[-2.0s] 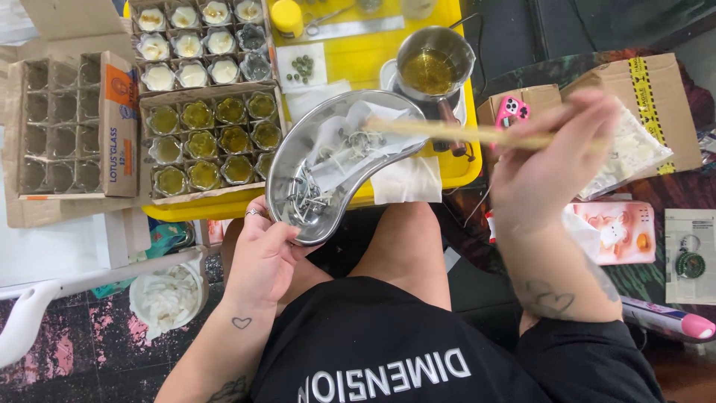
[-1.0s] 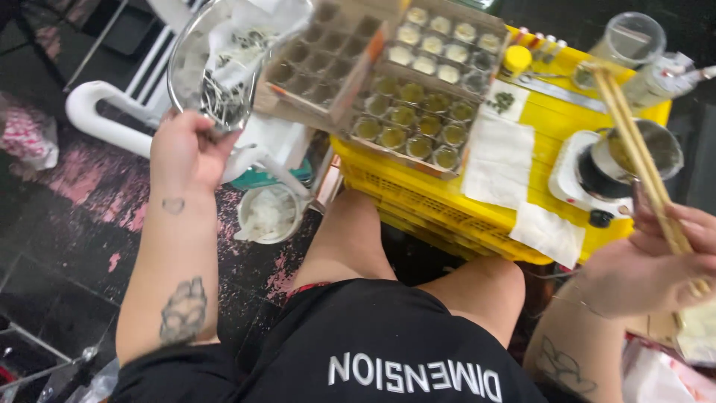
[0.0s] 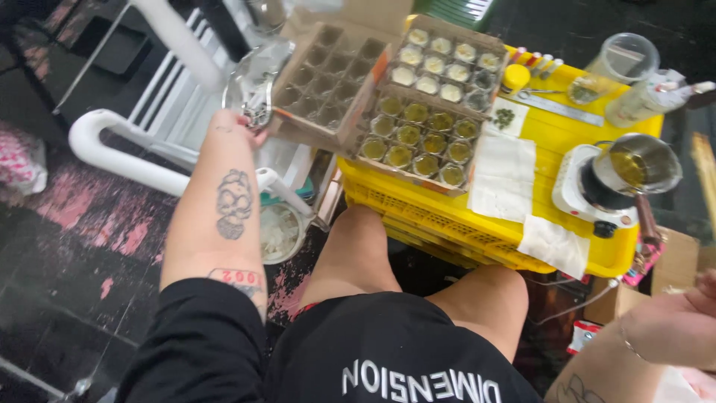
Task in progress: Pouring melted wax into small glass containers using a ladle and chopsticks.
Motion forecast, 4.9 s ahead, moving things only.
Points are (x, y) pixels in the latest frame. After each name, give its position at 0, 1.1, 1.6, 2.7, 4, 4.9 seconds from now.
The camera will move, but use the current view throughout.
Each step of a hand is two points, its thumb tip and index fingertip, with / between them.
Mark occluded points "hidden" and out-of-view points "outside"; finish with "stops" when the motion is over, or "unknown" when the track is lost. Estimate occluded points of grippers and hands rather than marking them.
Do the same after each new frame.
steel kidney-shaped tray of wicks: (254, 84) (430, 117) stops
pair of wooden chopsticks: (707, 179) outside outside outside outside outside
small steel saucepan with wooden handle: (638, 166) (654, 177) (655, 180) (649, 190) (657, 194) (648, 190)
left hand: (244, 116)/(250, 111) (646, 219)/(643, 234) (626, 230)/(622, 235) (610, 240)/(604, 243) (617, 243)/(614, 246) (616, 236)/(613, 241)

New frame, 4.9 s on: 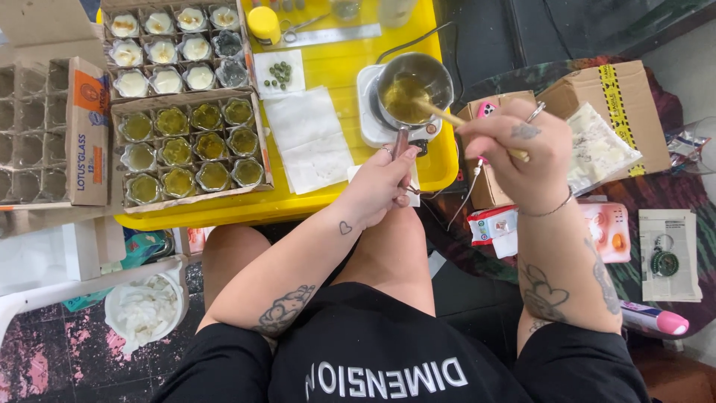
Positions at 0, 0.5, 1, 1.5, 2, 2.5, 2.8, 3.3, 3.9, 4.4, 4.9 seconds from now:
pair of wooden chopsticks: (468, 127) (467, 131) (500, 94) (474, 118) (456, 104) (506, 111) (509, 112) (518, 133) (511, 139) (519, 120) (512, 127)
right hand: (460, 139)/(469, 128) (456, 132)/(467, 122) (588, 66)/(537, 88) (484, 101)/(478, 119) (464, 101)/(467, 115) (607, 112)/(560, 114) (607, 120)/(558, 121) (602, 174)/(568, 150) (632, 141)/(580, 139) (638, 120)/(589, 121) (634, 116)/(583, 121)

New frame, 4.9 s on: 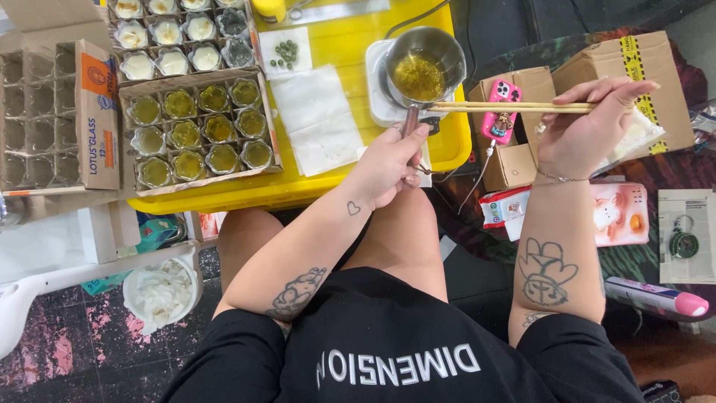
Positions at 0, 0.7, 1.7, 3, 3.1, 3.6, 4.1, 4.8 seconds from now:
pair of wooden chopsticks: (520, 107) (517, 77) (471, 81) (402, 124) (392, 123) (358, 169) (377, 128) (357, 160)
small steel saucepan with wooden handle: (425, 66) (422, 64) (392, 54) (325, 112) (322, 111) (315, 111) (322, 118) (328, 121)
left hand: (423, 127)/(428, 132) (420, 127)/(418, 136) (382, 134)/(388, 134) (331, 188)/(334, 182) (330, 188)/(334, 183) (327, 189)/(330, 182) (328, 197)/(334, 190) (331, 205)/(337, 197)
right hand: (651, 93)/(596, 99) (620, 72)/(568, 87) (495, 90)/(486, 93) (417, 109)/(416, 124) (399, 117)/(408, 128) (375, 166)/(379, 176) (380, 126)/(390, 133) (370, 178)/(385, 172)

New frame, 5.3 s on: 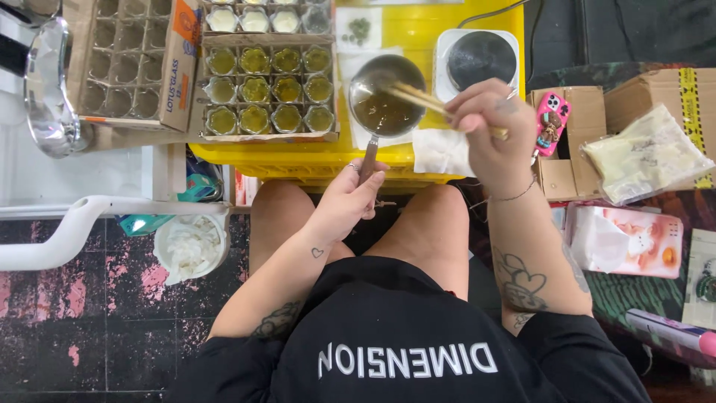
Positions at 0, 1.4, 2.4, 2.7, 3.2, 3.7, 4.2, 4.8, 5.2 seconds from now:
pair of wooden chopsticks: (445, 109) (392, 46) outside outside outside outside stops
small steel saucepan with wooden handle: (387, 96) (313, 58) outside outside stops
left hand: (379, 175)/(384, 172) (314, 143)/(320, 137) (292, 42)/(293, 47) (296, 30)/(296, 38) (301, 26)/(298, 34) stops
right hand: (456, 111)/(456, 121) (461, 19)/(431, 55) outside outside outside outside stops

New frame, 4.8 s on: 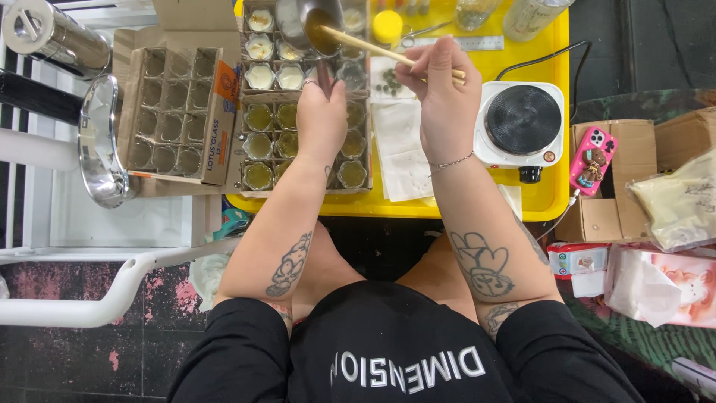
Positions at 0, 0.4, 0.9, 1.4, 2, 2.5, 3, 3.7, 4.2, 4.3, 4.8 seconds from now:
pair of wooden chopsticks: (393, 54) (392, 54) (397, 49) (391, 59) (390, 69) (392, 72) (393, 72) (392, 73) (395, 73) (396, 73) (421, 60)
small steel saucepan with wooden handle: (310, 23) (308, 24) (308, 24) (302, 45) (306, 46) (309, 46) (312, 42) (311, 40) (311, 44) (311, 44) (301, 26)
left hand: (340, 81)/(336, 88) (339, 82)/(334, 89) (337, 80)/(334, 82) (323, 109)/(319, 109) (327, 112)/(320, 110) (329, 113)/(320, 111) (328, 113)/(320, 111) (328, 110)/(318, 109) (328, 108)/(321, 107) (328, 110)/(322, 107) (323, 80)/(321, 83)
right hand: (449, 43)/(421, 72) (449, 43)/(421, 72) (464, 43)/(430, 71) (460, 53)/(425, 80) (450, 63)/(420, 88) (449, 66)/(420, 91) (449, 67)/(419, 92) (448, 66)/(418, 91) (451, 67)/(420, 90) (452, 66)/(421, 90) (486, 68)/(446, 86)

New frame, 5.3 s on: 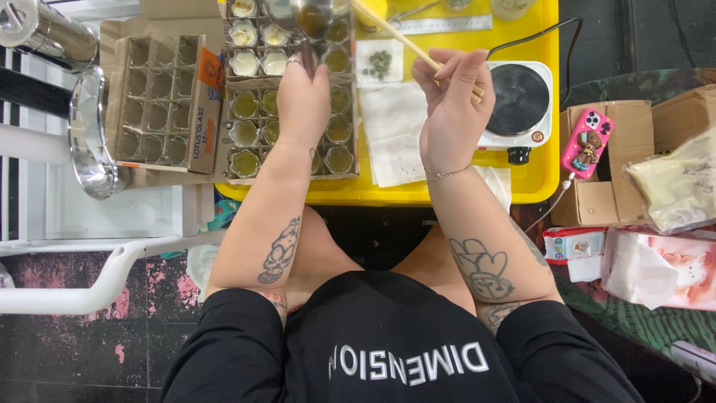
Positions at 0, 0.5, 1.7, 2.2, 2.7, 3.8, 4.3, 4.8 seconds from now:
pair of wooden chopsticks: (414, 48) (413, 50) (407, 123) (411, 150) (422, 172) (360, 193) (391, 176) (435, 176)
small steel saucepan with wooden handle: (302, 11) (310, 13) (208, 99) (185, 127) (224, 138) (148, 173) (189, 131) (220, 112)
left hand: (322, 65)/(317, 67) (326, 67)/(318, 69) (227, 172)/(237, 165) (208, 209)/(219, 197) (248, 215)/(255, 203) (186, 262)/(200, 241) (218, 213)/(227, 199) (233, 190)/(246, 178)
right hand: (485, 58)/(445, 78) (485, 62)/(446, 81) (481, 148)/(441, 142) (489, 182)/(447, 170) (503, 210)/(460, 198) (417, 231)/(397, 212) (445, 219)/(421, 200) (498, 234)/(466, 209)

